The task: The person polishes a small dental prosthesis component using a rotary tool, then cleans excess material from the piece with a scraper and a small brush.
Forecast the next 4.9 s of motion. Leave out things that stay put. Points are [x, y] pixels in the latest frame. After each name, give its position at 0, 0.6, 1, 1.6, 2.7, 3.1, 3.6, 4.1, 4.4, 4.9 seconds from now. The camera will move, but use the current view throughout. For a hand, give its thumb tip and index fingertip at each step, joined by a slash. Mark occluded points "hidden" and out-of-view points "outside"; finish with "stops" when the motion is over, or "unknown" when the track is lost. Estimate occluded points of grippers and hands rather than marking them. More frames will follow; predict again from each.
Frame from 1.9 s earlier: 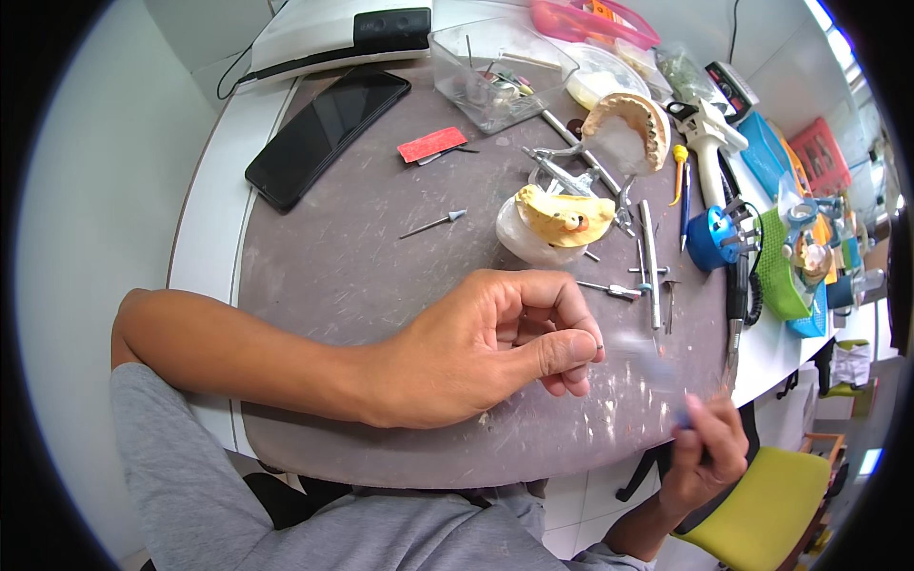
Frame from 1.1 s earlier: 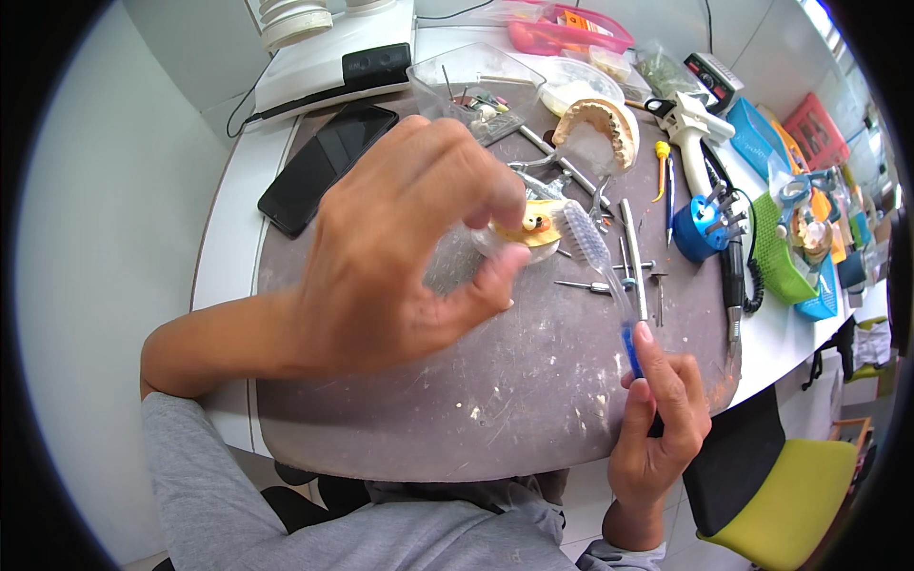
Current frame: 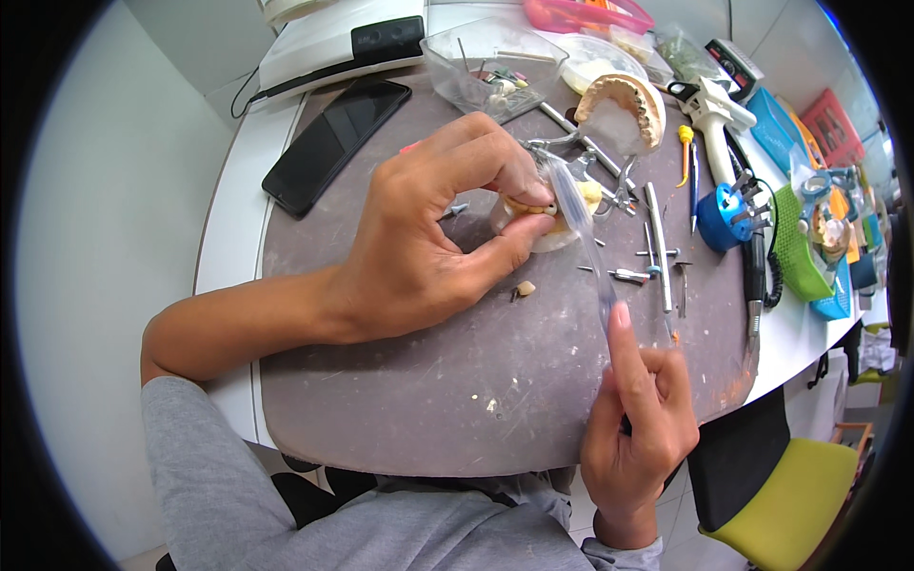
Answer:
blue and clear toothbrush: [601, 278] [612, 316] [716, 276] [703, 264] stops
small tooth-colored dental crown: [526, 288] [526, 288] [526, 288] hidden [530, 308] [537, 311] stops
tiny metal screw: [513, 295] [513, 295] [513, 295] hidden [548, 301] [534, 306] hidden hidden hidden hidden
left hand: [527, 224]/[535, 206] [525, 225]/[532, 207] [527, 214]/[544, 199] [504, 301]/[515, 282] [519, 306]/[529, 299] [525, 310]/[533, 299] [525, 308]/[534, 301] [523, 311]/[532, 300] [519, 317]/[530, 301] [520, 326]/[526, 304]
right hand: [617, 384]/[615, 310] [621, 405]/[629, 343] [728, 327]/[738, 286] [640, 335]/[646, 333] [567, 313]/[573, 291] [554, 322]/[555, 293] [550, 324]/[556, 297] [556, 334]/[550, 309] [546, 318]/[552, 295] [550, 318]/[557, 300]

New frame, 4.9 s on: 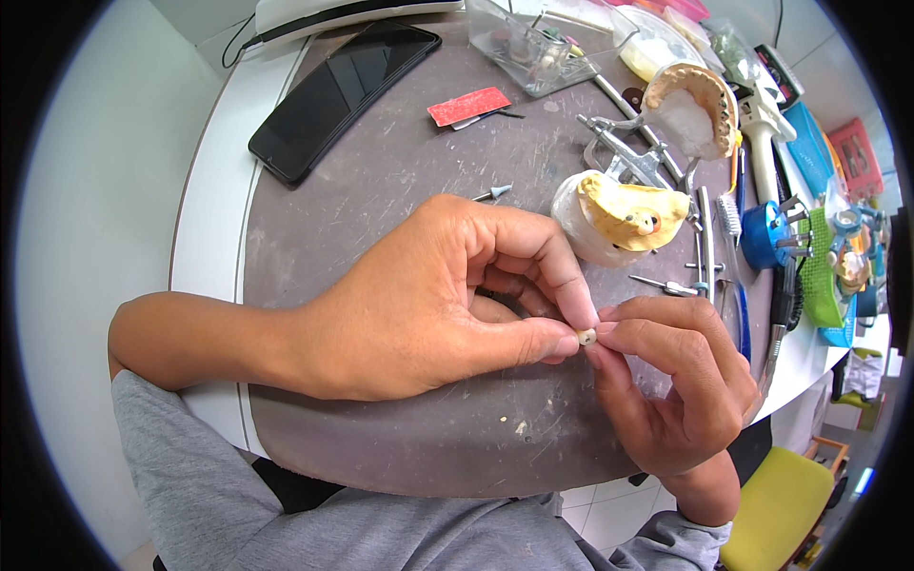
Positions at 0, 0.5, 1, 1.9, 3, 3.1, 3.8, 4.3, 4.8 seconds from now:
small tooth-colored dental crown: [587, 337] [590, 342] [586, 342] hidden hidden hidden hidden [581, 378] [587, 359]
small metal driver with thin tip: [667, 285] [667, 285] [667, 285] [667, 285] [602, 356] [601, 355] [636, 332] stops
black and silver corded rotary handpiece: [781, 310] [781, 310] [781, 310] [781, 310] [781, 310] [781, 310] [781, 310] [781, 295] [811, 386]
left hand: [563, 349]/[572, 322] [566, 361]/[569, 330] [566, 357]/[574, 326] [521, 335]/[560, 326] [540, 337]/[560, 319] [540, 336]/[561, 319] [535, 327]/[556, 308] [575, 375]/[583, 361] [583, 356]/[588, 345]
right hand: [593, 336]/[610, 322] [601, 355]/[610, 344] [595, 346]/[614, 332] [714, 304]/[716, 277] [620, 375]/[627, 346] [621, 374]/[625, 346] [678, 350]/[700, 317] [774, 303]/[785, 343] [805, 366]/[770, 353]

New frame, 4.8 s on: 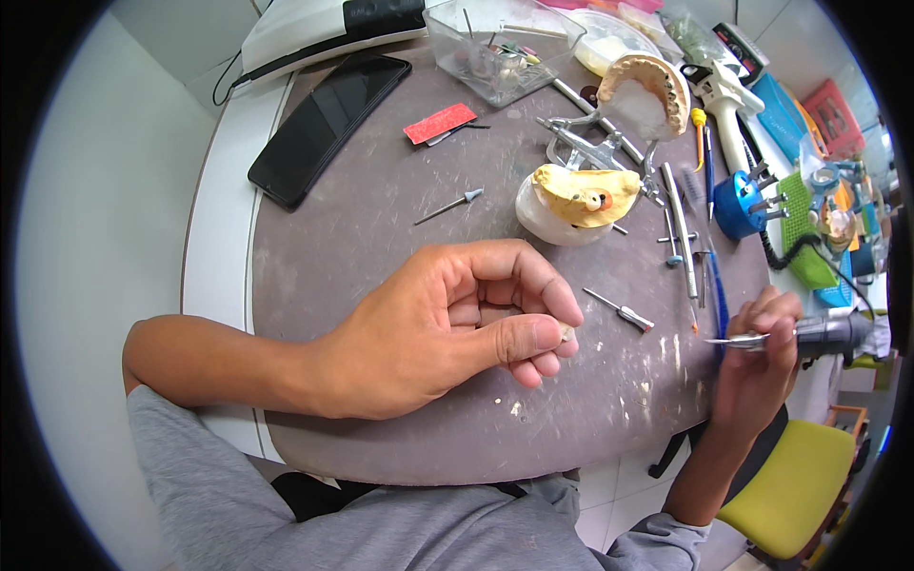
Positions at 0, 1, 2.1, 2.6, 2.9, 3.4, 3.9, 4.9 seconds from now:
black and silver corded rotary handpiece: [804, 338] [705, 433] [677, 445] [667, 458] [675, 454] [667, 460] stops
left hand: [560, 329]/[566, 322] [550, 340]/[557, 325] [545, 352]/[550, 335] [545, 349]/[552, 331] unknown
right hand: [793, 319]/[757, 313] [613, 398]/[645, 368] [581, 410]/[620, 371] [574, 405]/[612, 379] [578, 405]/[616, 378] [574, 405]/[615, 377] [573, 408]/[614, 377] [572, 405]/[605, 375]

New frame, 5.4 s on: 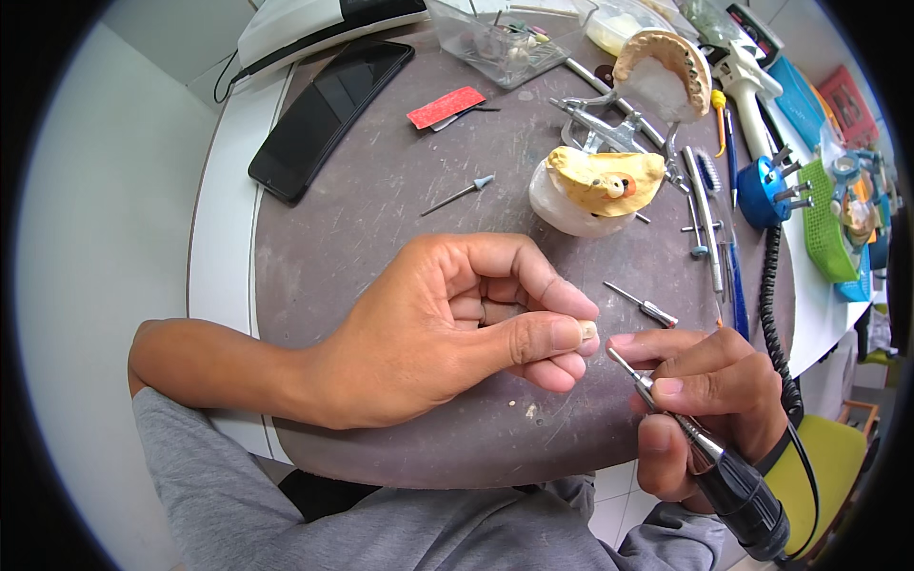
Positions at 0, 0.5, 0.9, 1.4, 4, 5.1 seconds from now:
small tooth-colored dental crown: [587, 331] [592, 339] [587, 346] [588, 351] hidden hidden
black and silver corded rotary handpiece: [717, 470] [704, 463] [690, 463] [701, 457] [730, 438] [719, 451]
left hand: [571, 328]/[577, 316] [569, 341]/[580, 323] [565, 354]/[576, 332] [566, 355]/[577, 337] unknown
right hand: [617, 423]/[663, 383] [611, 424]/[650, 378] [599, 420]/[636, 376] [601, 421]/[639, 379] [625, 406]/[649, 382] [627, 423]/[655, 386]

